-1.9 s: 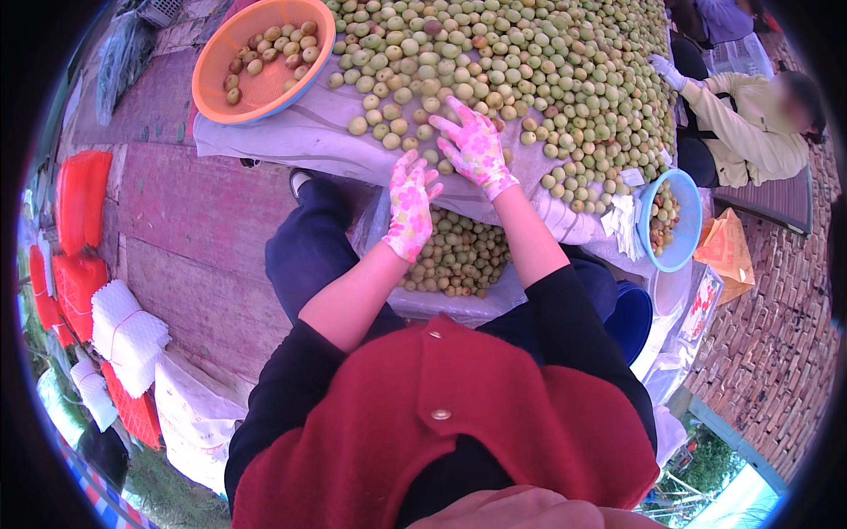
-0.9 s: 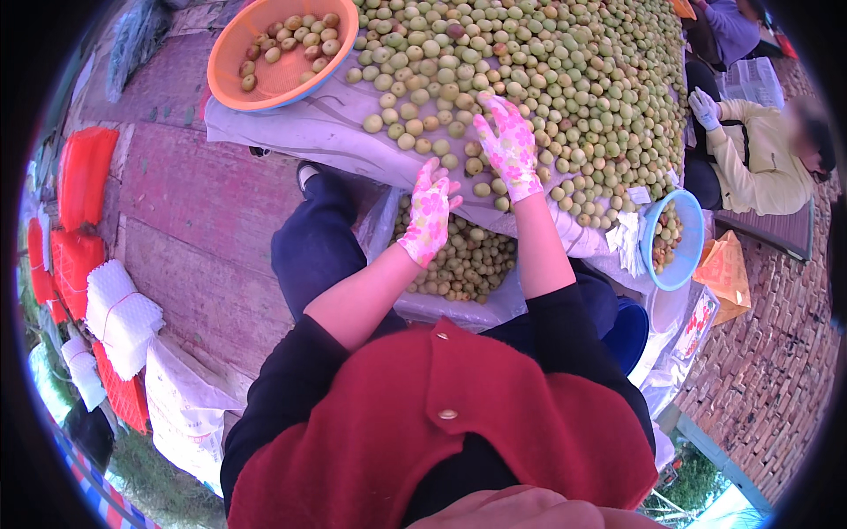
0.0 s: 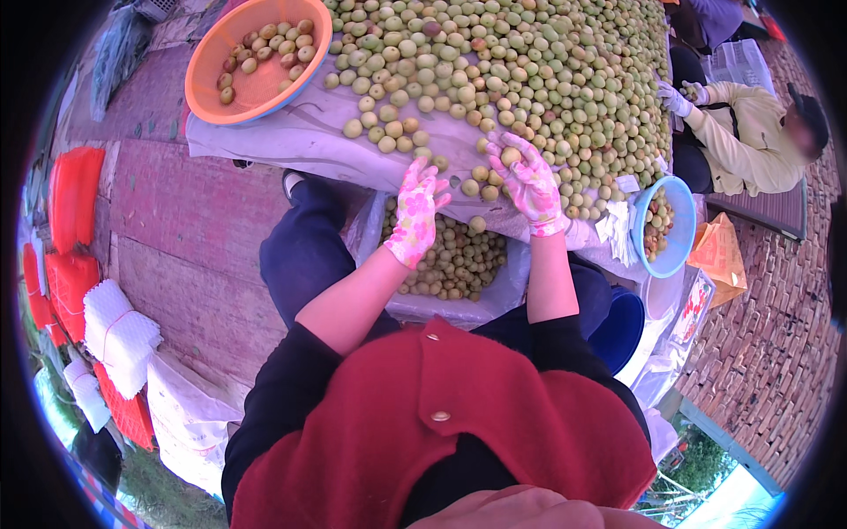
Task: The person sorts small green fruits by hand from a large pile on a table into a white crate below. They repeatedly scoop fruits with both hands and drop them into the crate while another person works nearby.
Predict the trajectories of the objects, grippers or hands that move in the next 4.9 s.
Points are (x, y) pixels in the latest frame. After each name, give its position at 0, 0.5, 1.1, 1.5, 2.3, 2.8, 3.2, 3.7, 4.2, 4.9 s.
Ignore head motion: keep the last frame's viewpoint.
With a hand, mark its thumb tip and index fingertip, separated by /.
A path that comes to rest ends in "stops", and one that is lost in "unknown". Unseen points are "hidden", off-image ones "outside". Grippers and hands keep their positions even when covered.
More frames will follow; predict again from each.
handful of small yellowish fruits: (511, 157) (489, 148) (462, 138) (442, 131) hidden hidden hidden hidden (488, 138) (632, 317)
left hand: (429, 175)/(423, 158) (432, 179)/(428, 162) (435, 178)/(432, 162) (435, 179)/(432, 161) (432, 174)/(429, 158) (430, 177)/(429, 158) (435, 177)/(434, 158) (434, 180)/(436, 162) (436, 156)/(428, 130) (452, 175)/(450, 149)
right hand: (525, 156)/(514, 134) (494, 183)/(501, 169) (470, 164)/(483, 150) (447, 85)/(438, 78) (477, 140)/(476, 116) (434, 41)/(437, 26) (421, 75)/(425, 63) (472, 52)/(477, 45) (503, 125)/(478, 119) (656, 286)/(662, 282)

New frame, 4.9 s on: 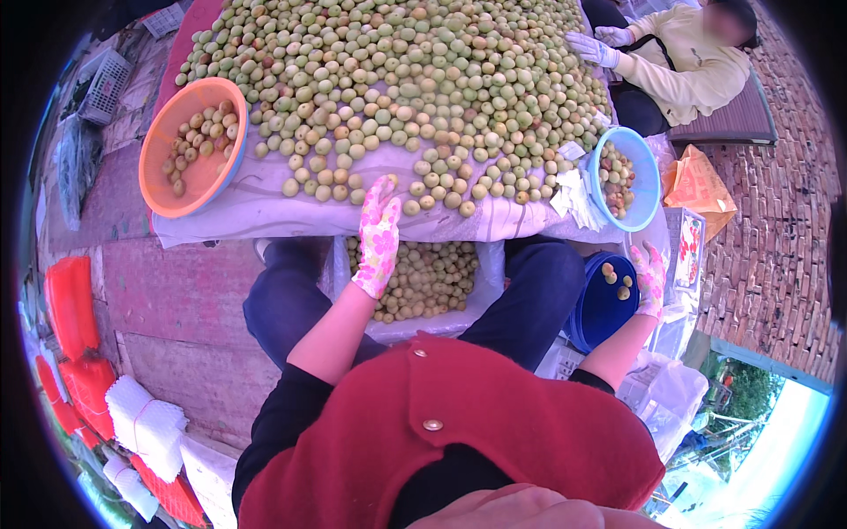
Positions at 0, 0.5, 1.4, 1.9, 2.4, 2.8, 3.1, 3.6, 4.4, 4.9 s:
small green fruit: hidden hidden (462, 158) (468, 169) (591, 282) hidden hidden hidden hidden hidden
left hand: (391, 202)/(383, 178) (386, 202)/(385, 183) (391, 204)/(397, 187) (393, 206)/(398, 188) (395, 208)/(399, 189) (387, 212)/(376, 190) (387, 210)/(369, 189) (387, 213)/(364, 190) (390, 214)/(381, 190) (388, 214)/(373, 191)
right hand: (631, 242)/(637, 235) (451, 126)/(459, 116) (457, 173)/(459, 146) (478, 173)/(459, 156) (604, 218)/(618, 203) (505, 89)/(519, 70) (436, 133)/(444, 104) (464, 149)/(477, 124) (414, 173)/(431, 141) (435, 147)/(440, 131)

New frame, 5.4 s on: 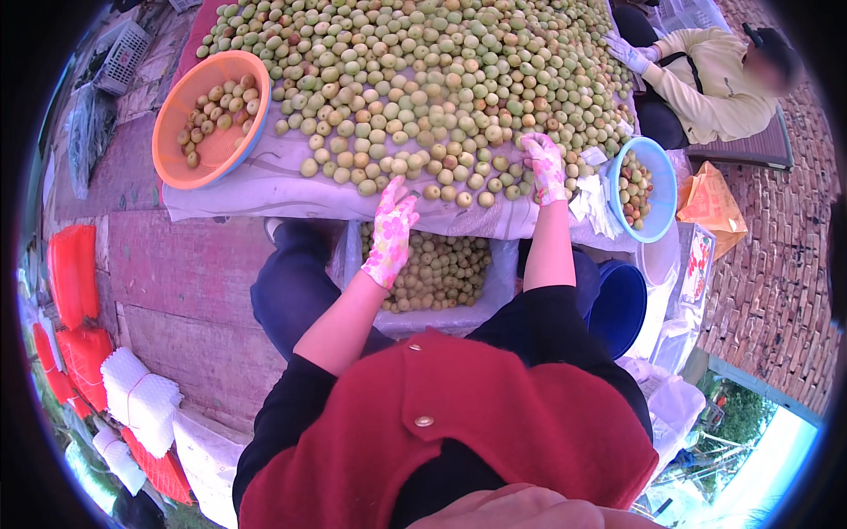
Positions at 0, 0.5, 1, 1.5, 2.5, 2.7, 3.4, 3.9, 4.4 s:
left hand: (406, 201)/(399, 178) (405, 203)/(399, 181) (406, 197)/(392, 174) (408, 199)/(396, 178) (412, 197)/(414, 178) (411, 168)/(412, 149) (391, 136)/(413, 132) (392, 140)/(413, 138) (391, 140)/(403, 146)
right hand: (521, 142)/(528, 133) (511, 107)/(526, 95) (488, 159)/(487, 156) (500, 116)/(506, 109) (638, 252)/(646, 239) (538, 190)/(534, 174) (461, 92)/(473, 70) (499, 98)/(500, 85) (491, 118)/(501, 100)

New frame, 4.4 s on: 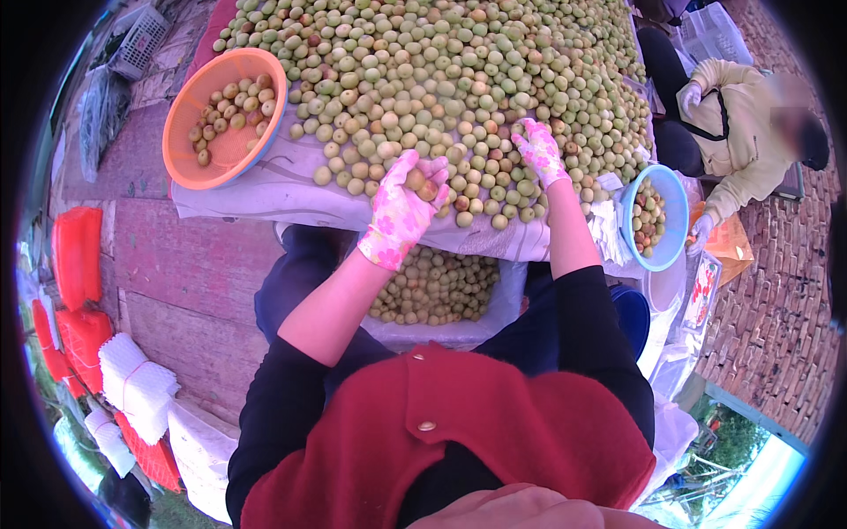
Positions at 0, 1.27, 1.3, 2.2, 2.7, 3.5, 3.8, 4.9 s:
handful of reddish-yellow fruits: (422, 185) (426, 189) (425, 188) (425, 184) (425, 179) (427, 174) (427, 175) (378, 134)
left hand: (408, 156)/(420, 162) (415, 159)/(426, 167) (416, 159)/(427, 167) (414, 153)/(434, 146) (411, 153)/(431, 153) (409, 143)/(438, 129) (408, 142)/(441, 134) (345, 116)/(375, 94)
right hand: (510, 136)/(521, 118) (529, 99)/(529, 84) (528, 100)/(526, 84) (495, 121)/(473, 106) (472, 40)/(475, 26) (468, 98)/(446, 90) (433, 61)/(429, 54) (523, 137)/(499, 130)

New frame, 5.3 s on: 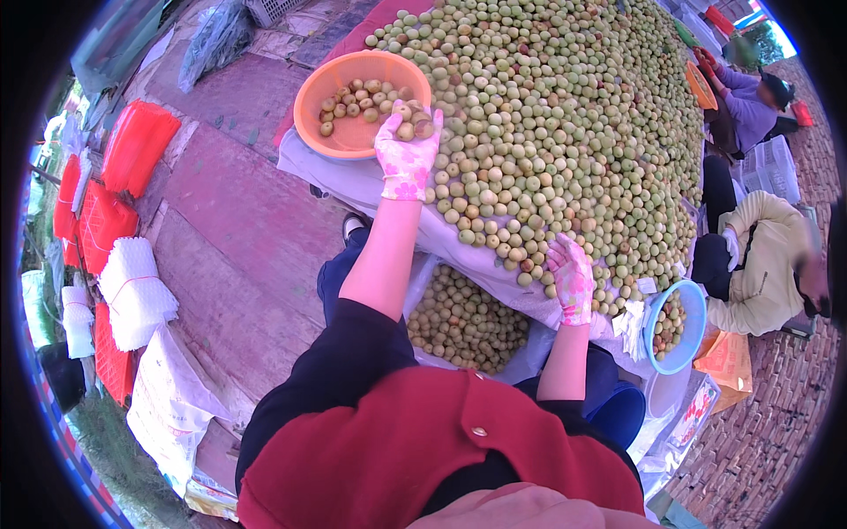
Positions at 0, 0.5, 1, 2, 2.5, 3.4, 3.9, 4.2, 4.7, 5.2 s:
pair of pale yellow fruits: hidden (442, 152) (501, 247) (497, 227) (498, 222) (500, 212) stops
left hand: (398, 113)/(402, 101) (441, 132)/(447, 123) (513, 233)/(519, 223) (503, 213)/(509, 203) (501, 200)/(493, 186) (498, 184)/(515, 189) (498, 183)/(518, 187) (499, 186)/(519, 191) (497, 183)/(517, 186) (503, 186)/(522, 193)
right hand: (574, 245)/(560, 235) (574, 251)/(558, 241) (600, 244)/(600, 233) (600, 167)/(602, 161) (597, 186)/(606, 177) (545, 198)/(554, 178) (608, 227)/(614, 220) (608, 207)/(615, 187) (618, 217)/(624, 204) (579, 230)/(586, 213)

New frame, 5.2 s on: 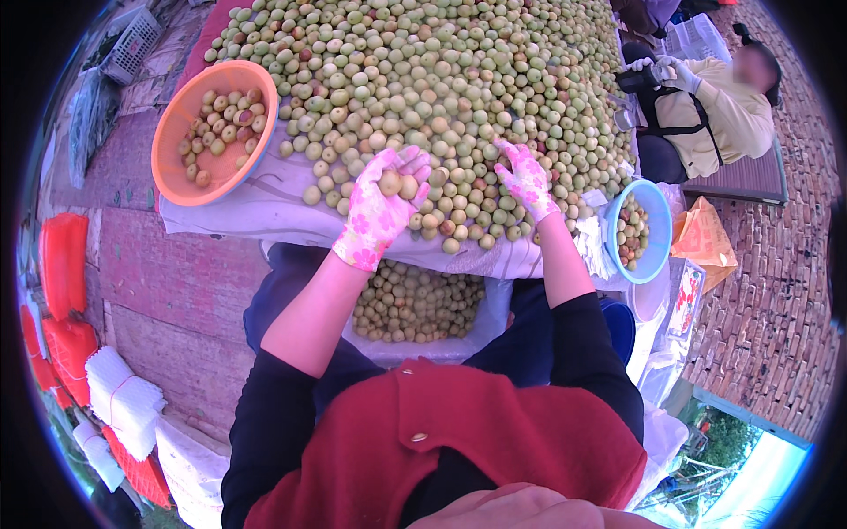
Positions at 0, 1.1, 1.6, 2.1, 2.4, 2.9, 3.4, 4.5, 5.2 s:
pair of pale yellow fruits: (398, 185) (402, 187) (434, 212) (428, 275) (417, 350) (419, 399) (429, 387) (414, 380) (414, 335)
small green and brownish fruits: hidden (501, 178) (499, 204) (501, 253) (476, 322) (482, 375) (571, 345) (587, 366) hidden
left hand: (386, 153)/(412, 151) (387, 157)/(416, 153) (427, 179)/(459, 183) (426, 238)/(461, 251) (411, 323)/(444, 331) (409, 384)/(447, 382) (425, 373)/(449, 369) (406, 362)/(428, 367) (412, 310)/(425, 323)
right hand: (499, 163)/(501, 142) (517, 170)/(495, 170) (514, 192)/(487, 189) (516, 248)/(492, 235) (490, 317)/(472, 310) (504, 372)/(478, 364) (581, 350)/(576, 333) (600, 363)/(607, 347) (495, 308)/(493, 282)

